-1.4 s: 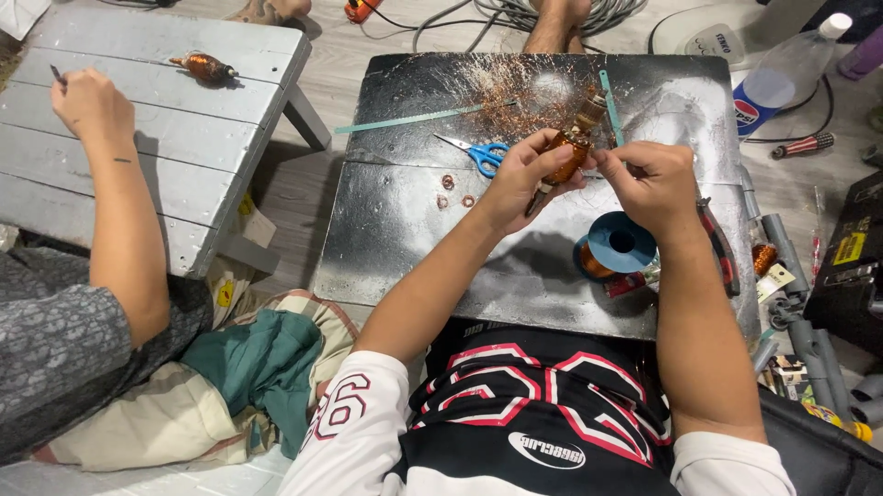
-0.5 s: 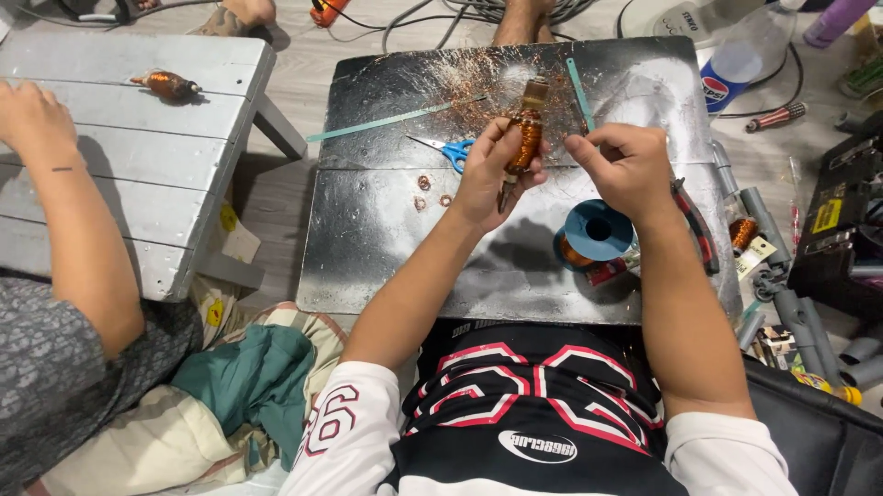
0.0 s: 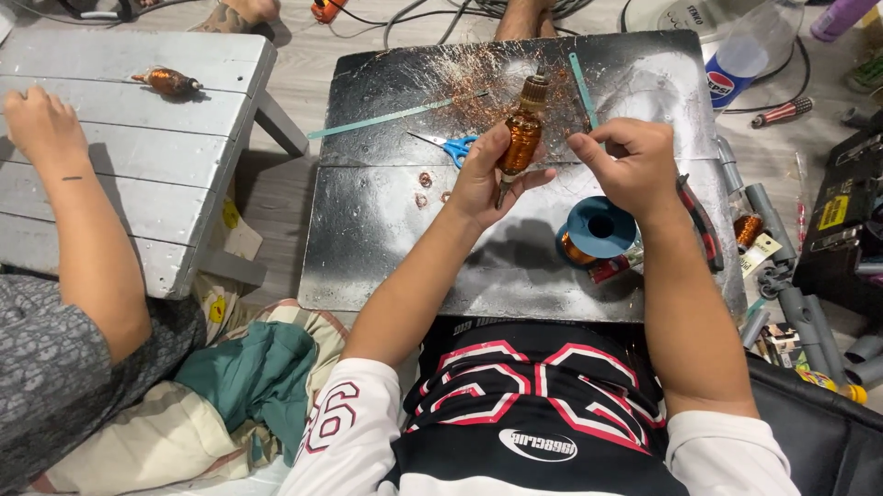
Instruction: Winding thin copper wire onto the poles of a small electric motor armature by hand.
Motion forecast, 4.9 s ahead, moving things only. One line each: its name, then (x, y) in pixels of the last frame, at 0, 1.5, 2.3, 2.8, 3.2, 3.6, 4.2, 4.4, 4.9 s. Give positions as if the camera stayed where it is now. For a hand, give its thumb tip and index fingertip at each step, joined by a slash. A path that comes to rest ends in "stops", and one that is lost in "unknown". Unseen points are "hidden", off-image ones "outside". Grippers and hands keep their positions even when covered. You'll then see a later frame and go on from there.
copper-wound motor armature: (521, 139) (521, 143) (509, 131) (504, 127) (509, 130) stops
thin copper wire strand: (557, 141) (571, 134) (571, 123) (574, 119) hidden hidden hidden hidden hidden
left hand: (501, 130)/(521, 122) (503, 120)/(538, 119) (484, 104)/(527, 117) (476, 99)/(519, 107) (504, 110)/(529, 107) (508, 111)/(534, 104) (505, 111)/(528, 114) stops
right hand: (569, 130)/(585, 152) (588, 125)/(632, 150) (600, 117)/(646, 152) (619, 112)/(643, 145) (644, 99)/(654, 143) (652, 95)/(655, 137) stops

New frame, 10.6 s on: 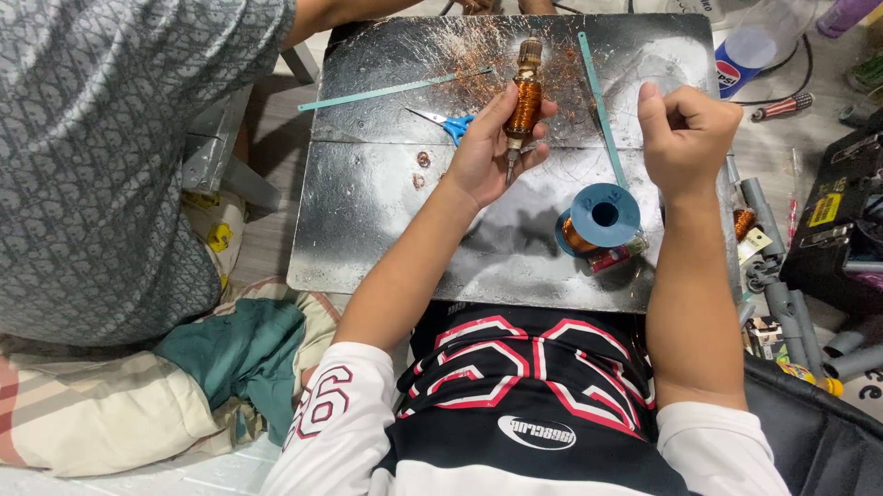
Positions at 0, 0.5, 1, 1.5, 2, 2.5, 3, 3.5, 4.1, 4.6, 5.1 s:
copper-wound motor armature: (523, 109) (520, 108) (523, 112) (527, 114) (530, 117) (527, 115) (543, 124) (544, 129) (546, 131) (542, 129) (550, 129)
left hand: (510, 89)/(536, 91) (507, 88)/(534, 91) (509, 90)/(541, 97) (513, 93)/(540, 99) (517, 97)/(543, 102) (513, 101)/(530, 97) (524, 104)/(553, 112) (538, 117)/(556, 118) (540, 120)/(557, 120) (538, 118)/(555, 111) (537, 120)/(561, 101)
right hand: (647, 88)/(656, 131) (645, 88)/(653, 132) (645, 89)/(652, 132) (642, 88)/(650, 132) (647, 85)/(654, 130) (629, 109)/(645, 134) (637, 99)/(659, 127) (624, 115)/(648, 126) (625, 114)/(655, 132) (622, 122)/(655, 139) (626, 125)/(656, 137)

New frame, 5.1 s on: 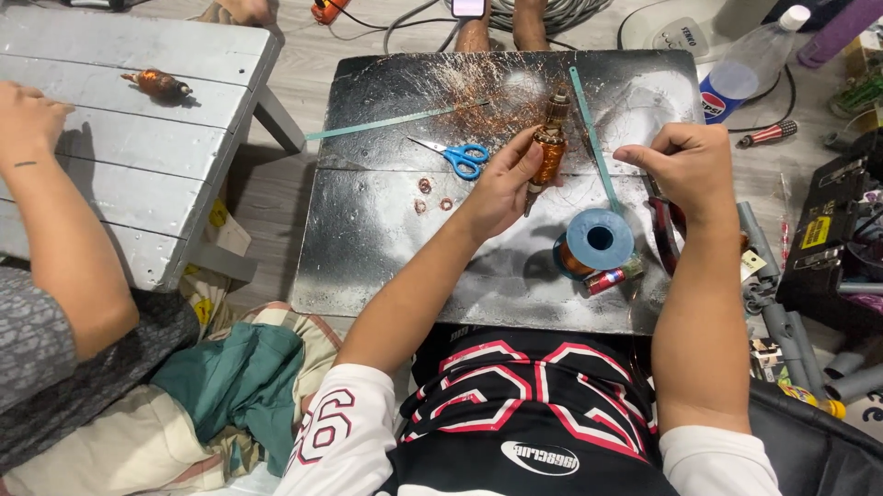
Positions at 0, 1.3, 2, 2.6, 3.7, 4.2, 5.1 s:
left hand: (535, 148)/(557, 130) (536, 150)/(557, 140) (531, 145)/(552, 144) (527, 144)/(536, 145) (527, 145)/(528, 145) (520, 140)/(528, 144) (534, 153)/(532, 131)

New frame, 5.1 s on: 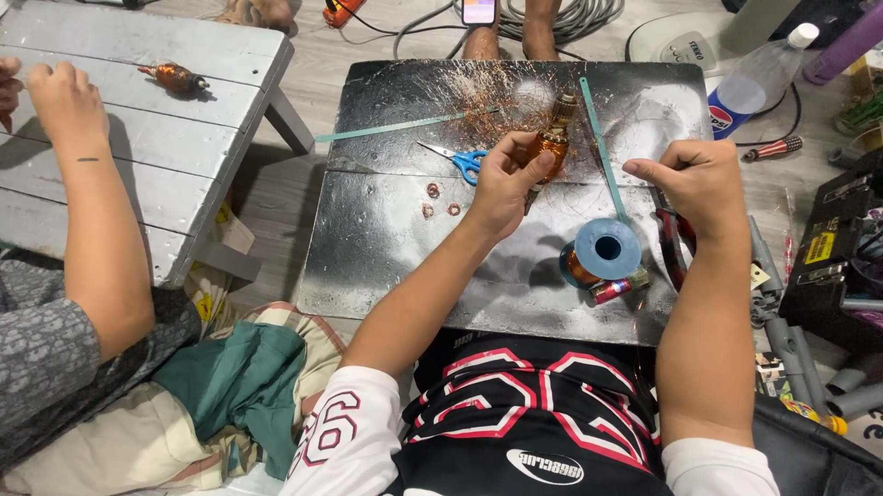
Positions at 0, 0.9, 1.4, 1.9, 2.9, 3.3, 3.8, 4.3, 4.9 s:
left hand: (546, 161)/(544, 140) (551, 167)/(549, 147) (554, 168)/(554, 147) (554, 169)/(554, 148) (556, 173)/(555, 151) (554, 173)/(554, 151) (556, 175)/(557, 154) (557, 174)/(555, 151) (560, 183)/(557, 155)

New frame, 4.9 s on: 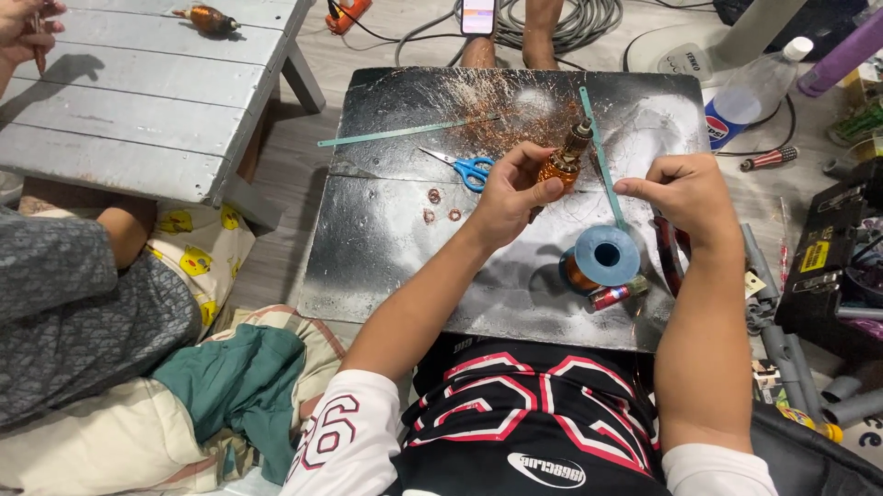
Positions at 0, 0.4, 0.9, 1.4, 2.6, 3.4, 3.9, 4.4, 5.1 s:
copper-wound motor armature: (560, 168) (561, 169) (562, 169) (564, 173) (585, 237) (566, 210) (561, 184) (560, 182) (565, 195)
thin copper wire strand: (599, 180) (599, 181) (601, 182) (600, 182) (591, 213) (582, 206) (575, 201) (571, 200) (580, 205)
left hand: (558, 188)/(554, 160) (557, 188)/(554, 163) (557, 188)/(557, 160) (559, 192)/(560, 164) (588, 219)/(595, 227) (583, 203)/(574, 201) (564, 167)/(558, 165) (560, 167)/(560, 161) (560, 178)/(567, 177)
right hand: (622, 187)/(652, 202) (621, 188)/(651, 201) (622, 187)/(654, 201) (621, 187)/(652, 202) (592, 208)/(619, 210) (580, 204)/(601, 209) (583, 196)/(579, 208) (576, 200)/(574, 222) (585, 202)/(585, 218)

